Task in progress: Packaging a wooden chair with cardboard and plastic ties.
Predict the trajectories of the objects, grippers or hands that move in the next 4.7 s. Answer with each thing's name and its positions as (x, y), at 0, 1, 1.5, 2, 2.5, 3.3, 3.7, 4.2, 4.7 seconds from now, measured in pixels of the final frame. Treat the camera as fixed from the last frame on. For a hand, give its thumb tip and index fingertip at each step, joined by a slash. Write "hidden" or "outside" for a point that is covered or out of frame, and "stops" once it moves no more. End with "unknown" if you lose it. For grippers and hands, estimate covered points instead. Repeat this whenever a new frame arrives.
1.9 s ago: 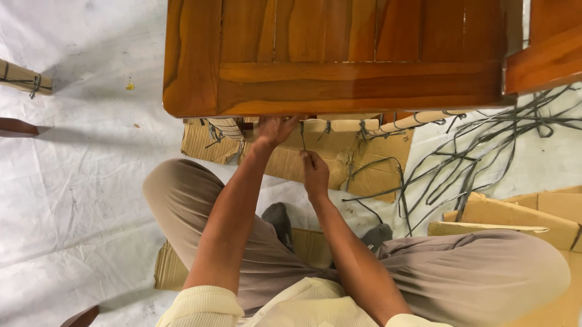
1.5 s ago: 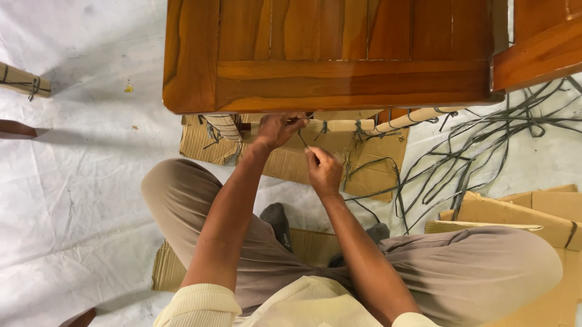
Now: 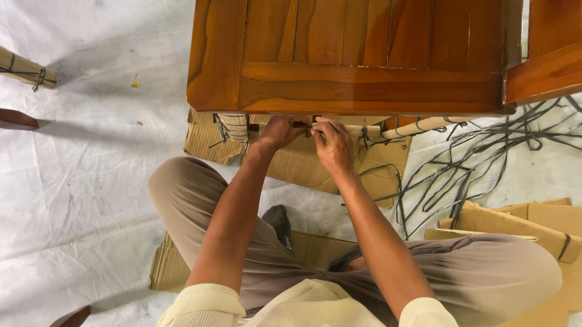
left hand: (309, 127)/(309, 123) (309, 129)/(309, 125) (308, 128)/(309, 122) (301, 118)/(298, 112) (310, 123)/(308, 117) (297, 122)/(300, 114) (303, 119)/(298, 111) (306, 122)/(301, 120) (303, 126)/(305, 118)
right hand: (315, 132)/(317, 129) (315, 128)/(320, 127) (316, 126)/(318, 123) (313, 131)/(311, 127) (314, 128)/(312, 127) (309, 143)/(312, 143) (313, 140)/(311, 140) (308, 131)/(305, 126) (309, 131)/(307, 127)

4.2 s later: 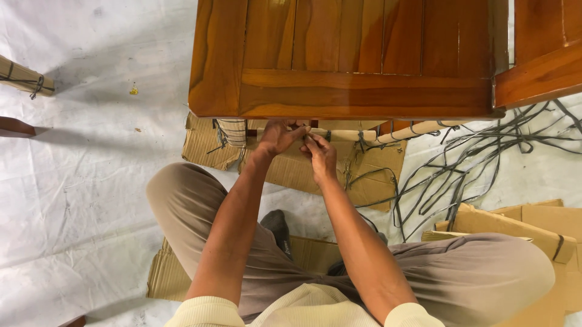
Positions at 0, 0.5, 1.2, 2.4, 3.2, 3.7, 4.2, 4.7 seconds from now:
left hand: (307, 129)/(301, 127) (304, 133)/(306, 125) (303, 137)/(304, 132) stops
right hand: (308, 137)/(306, 133) (310, 137)/(307, 133) (311, 135)/(315, 135) (311, 141)/(311, 136) (308, 140)/(307, 137) (308, 141)/(308, 138) (307, 145)/(308, 144) (306, 151)/(310, 152)

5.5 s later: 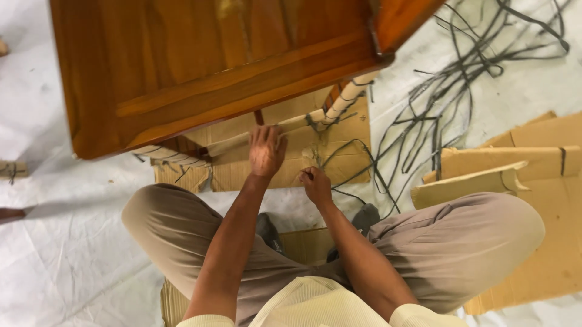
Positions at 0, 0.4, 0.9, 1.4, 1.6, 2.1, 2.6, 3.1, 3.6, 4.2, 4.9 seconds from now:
bunch of long black plastic ties: (446, 91) (446, 91) (444, 113) (442, 111) (445, 110) (444, 109) (449, 114) (449, 115) (448, 114) (442, 111) (431, 113)
left hand: (285, 138)/(282, 131) (335, 172)/(339, 163) (330, 188)/(336, 170) (330, 189)/(336, 169) (330, 188)/(336, 169) (331, 187)/(336, 168) (330, 187)/(335, 167) (330, 189)/(335, 169) (330, 189)/(335, 171) (331, 191)/(335, 172) (331, 195)/(337, 180)
right hand: (303, 173)/(302, 173) (338, 168)/(337, 169) (388, 163)/(396, 159) (384, 169)/(394, 164) (375, 169)/(388, 165) (379, 177)/(395, 176) (384, 185)/(403, 188) (374, 185)/(383, 180) (370, 185)/(381, 178) (352, 185)/(363, 175) (379, 191)/(392, 192)

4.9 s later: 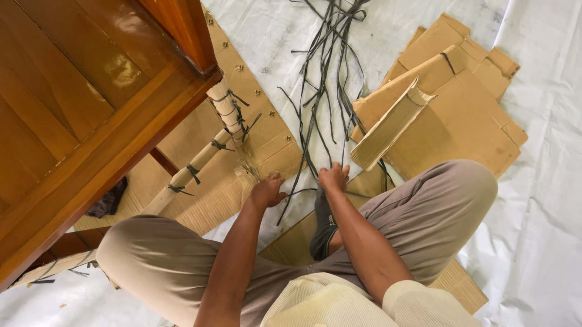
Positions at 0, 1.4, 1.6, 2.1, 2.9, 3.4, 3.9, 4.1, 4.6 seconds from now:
bunch of long black plastic ties: (326, 77) (323, 69) (324, 68) (324, 71) (325, 77) (322, 69) (326, 60) (324, 60) (312, 67)
left hand: (285, 196)/(284, 179) (284, 195)/(286, 183) (284, 195)/(286, 182) (287, 200)/(287, 183) (294, 195)/(293, 183) (272, 196)/(270, 188) (255, 205)/(252, 202) (251, 211)/(250, 208) (249, 222)/(241, 214)
right hand: (323, 167)/(335, 160) (302, 175)/(311, 161) (301, 175)/(309, 162) (299, 175)/(309, 160) (295, 173)/(302, 167) (270, 175)/(274, 172) (250, 193)/(253, 187) (244, 201)/(245, 193) (243, 224)/(254, 221)

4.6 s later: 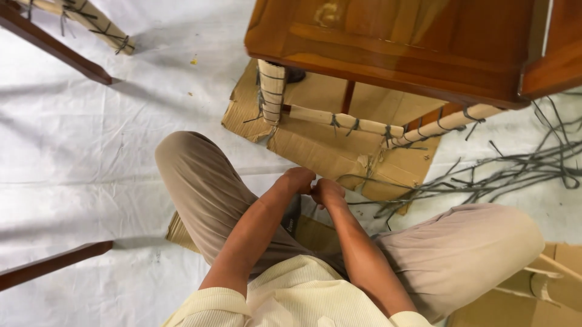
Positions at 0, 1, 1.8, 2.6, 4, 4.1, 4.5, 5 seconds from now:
wooden chair: (400, 36) (422, 27) outside outside outside outside outside outside
large torn flat cardboard sheet: (332, 132) (332, 132) (332, 132) (332, 132) (331, 93) (331, 95) (334, 92) (337, 97)
bunch of long black plastic ties: (491, 174) (540, 181) stops
left hand: (312, 191)/(313, 181) (257, 46)/(221, 17) outside outside (245, 86)/(223, 88) (246, 89)/(224, 87) (244, 83)/(238, 91) (248, 88)/(245, 95)
right hand: (311, 189)/(318, 197) (464, 135)/(483, 142) (487, 81)/(487, 83) (469, 30)/(473, 25) (433, 24)/(492, 11) (435, 26)/(490, 10) (446, 28)/(484, 24) outside

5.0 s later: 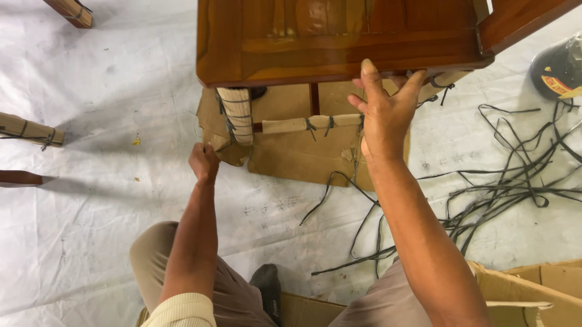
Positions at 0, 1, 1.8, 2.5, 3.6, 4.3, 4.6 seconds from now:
wooden chair: (341, 38) (368, 76) (379, 83) (369, 83) (420, 93) (483, 168) (483, 168)
large torn flat cardboard sheet: (300, 136) (303, 157) (299, 159) (285, 176) (369, 262) (431, 239) (431, 239)
left hand: (208, 143)/(207, 151) (306, 245)/(305, 249) (259, 182)/(257, 190) (276, 208)/(273, 212) (355, 239)/(359, 230) outside outside/(388, 325)
right hand: (368, 64)/(405, 53) (489, 102)/(483, 90) (465, 158)/(474, 127) (502, 157)/(496, 125) (570, 244)/(567, 229) outside outside

